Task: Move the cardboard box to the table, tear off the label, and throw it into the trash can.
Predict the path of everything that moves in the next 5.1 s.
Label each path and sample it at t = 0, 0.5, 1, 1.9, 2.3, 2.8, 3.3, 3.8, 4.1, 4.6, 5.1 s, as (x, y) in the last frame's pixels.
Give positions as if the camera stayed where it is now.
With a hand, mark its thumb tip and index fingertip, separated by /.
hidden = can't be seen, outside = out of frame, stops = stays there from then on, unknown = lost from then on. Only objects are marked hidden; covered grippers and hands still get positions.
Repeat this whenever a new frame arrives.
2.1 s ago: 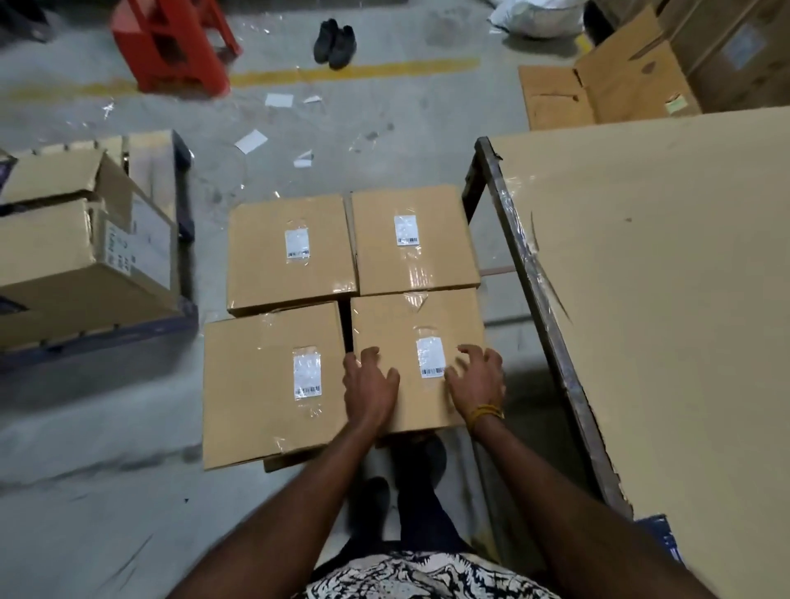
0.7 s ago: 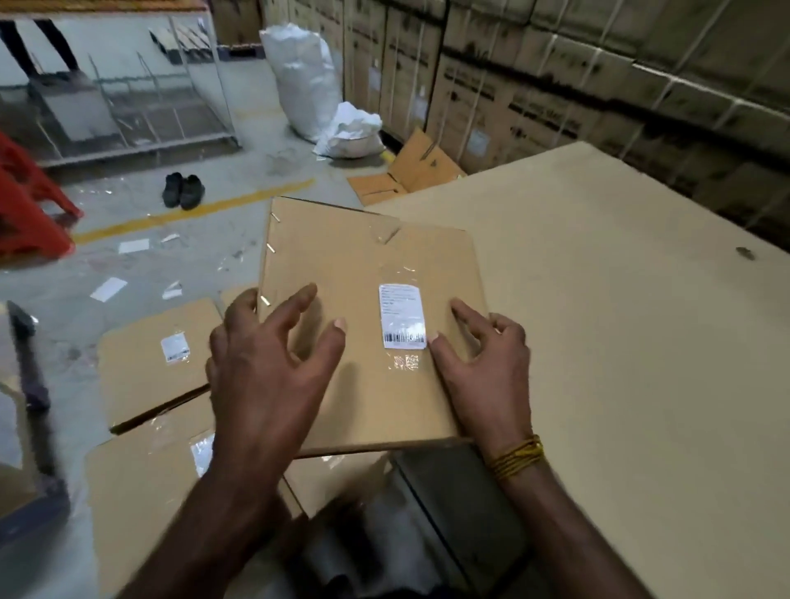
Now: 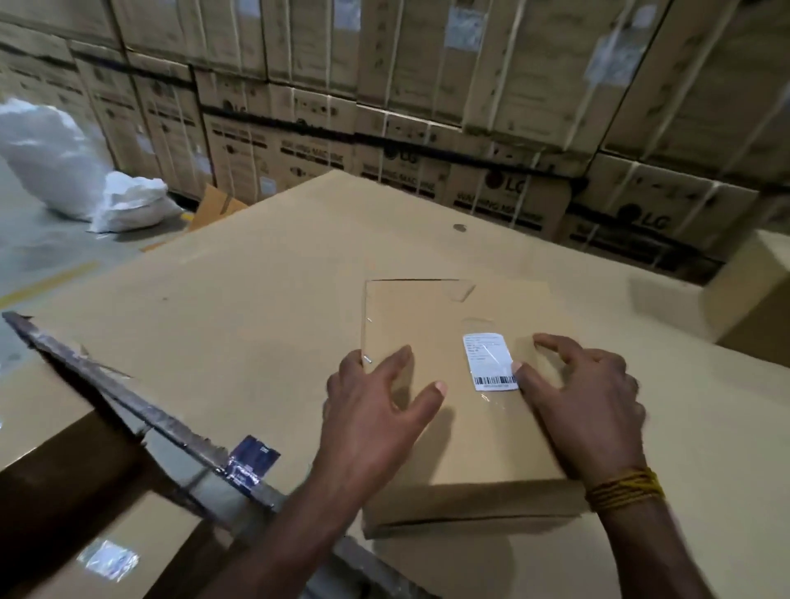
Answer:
brown cardboard box: (467, 398) (518, 443) (506, 441) stops
left hand: (438, 379)/(409, 338) (503, 415)/(480, 369) (483, 353)/(487, 339) (476, 341)/(480, 333) stops
right hand: (517, 364)/(534, 338) (567, 400)/(566, 384) (529, 376)/(517, 350) (532, 383)/(518, 364) (532, 382)/(526, 363) (533, 381)/(528, 353) (532, 382)/(526, 350) (530, 380)/(518, 360) (529, 378)/(520, 359) (527, 378)/(519, 355) (530, 378)/(532, 359)

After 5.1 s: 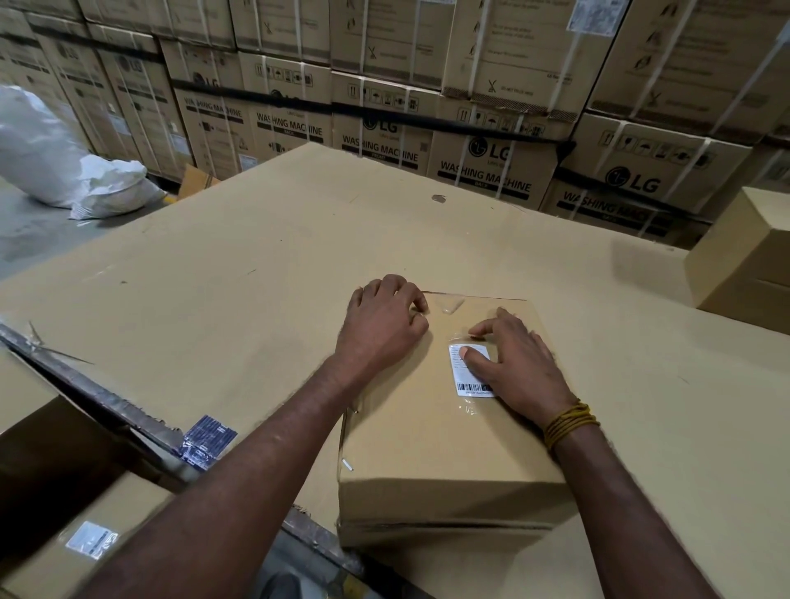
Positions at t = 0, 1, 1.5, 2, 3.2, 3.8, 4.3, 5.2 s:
white barcode label: (468, 371) (468, 371) (468, 371) (468, 371) (468, 371) (468, 371) (471, 368) (484, 363)
left hand: (413, 312)/(421, 302) (413, 312)/(421, 304) (414, 312)/(420, 303) (413, 312)/(420, 303) (415, 313)/(421, 304) (415, 311)/(421, 302) (414, 312)/(420, 304) (471, 368)/(460, 325)
right hand: (467, 346)/(473, 327) (466, 347)/(476, 326) (466, 348)/(467, 323) (465, 349)/(468, 322) (467, 353)/(477, 333) (465, 347)/(471, 328) (475, 333)/(473, 334) (488, 337)/(495, 297)

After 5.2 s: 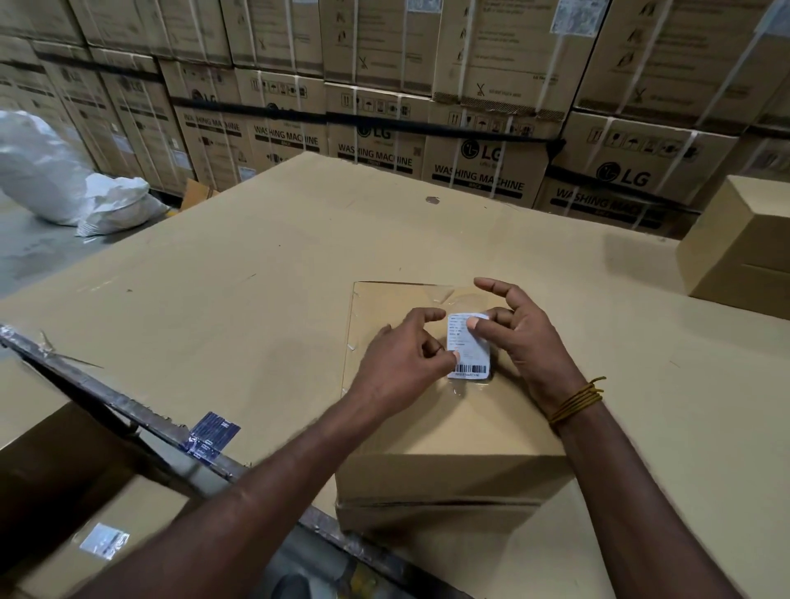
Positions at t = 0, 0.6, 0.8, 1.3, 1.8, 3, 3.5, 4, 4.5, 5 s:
white barcode label: (468, 346) (471, 344) (471, 341) (436, 290) (428, 271) stops
left hand: (454, 349)/(444, 311) (465, 356)/(464, 351) (460, 352)/(464, 346) (424, 297)/(428, 301) (415, 275)/(422, 275) stops
right hand: (470, 320)/(475, 283) (471, 318)/(478, 277) (475, 314)/(482, 274) (473, 321)/(470, 301) (416, 371)/(436, 328) (394, 353)/(426, 317) (396, 348)/(425, 319) (395, 345)/(427, 311) (401, 344)/(430, 314) (402, 347)/(432, 315)

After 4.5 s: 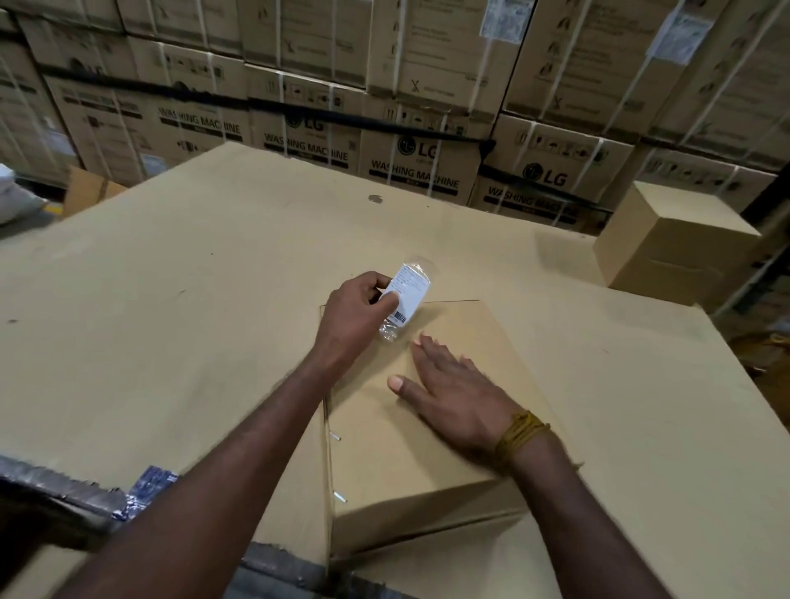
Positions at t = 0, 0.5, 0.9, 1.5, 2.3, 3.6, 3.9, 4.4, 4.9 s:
right hand: (393, 378)/(413, 337) (396, 382)/(416, 339) (414, 454)/(429, 383) (411, 426)/(425, 364) (398, 409)/(419, 349) (439, 493)/(437, 398) (412, 393)/(430, 341) (459, 340)/(478, 314) (465, 356)/(468, 328)

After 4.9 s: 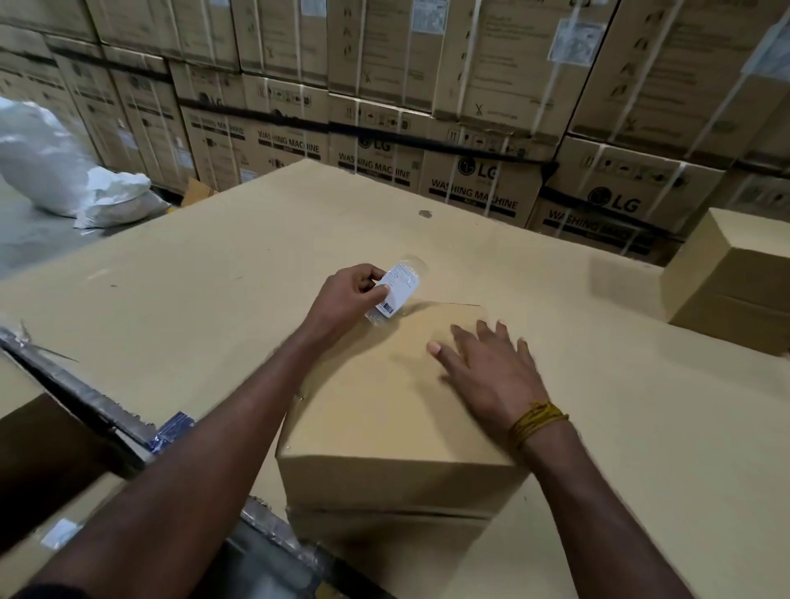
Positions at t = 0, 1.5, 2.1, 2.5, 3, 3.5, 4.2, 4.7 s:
brown cardboard box: (405, 417) (504, 451) (732, 471) outside outside outside outside outside
white barcode label: (395, 290) (477, 424) (740, 428) outside outside outside (723, 539) outside
left hand: (384, 288)/(389, 287) (458, 423)/(472, 406) (761, 430)/(757, 411) outside outside outside (747, 549)/(749, 535) outside
right hand: (434, 346)/(452, 325) (515, 516)/(542, 462) outside outside outside outside (760, 559)/(761, 556) outside

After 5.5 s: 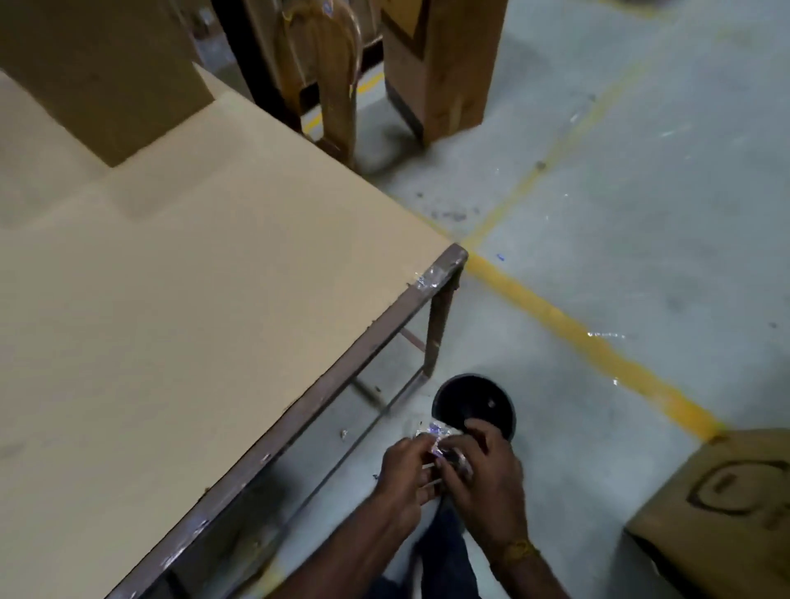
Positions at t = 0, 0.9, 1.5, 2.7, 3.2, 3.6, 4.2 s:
white barcode label: (441, 441) (477, 416) (477, 416) hidden hidden hidden hidden
left hand: (439, 442)/(447, 446) (473, 430)/(472, 439) (447, 429)/(449, 427) outside outside outside unknown
right hand: (442, 463)/(446, 440) (482, 439)/(478, 441) (468, 436)/(469, 436) outside outside outside outside

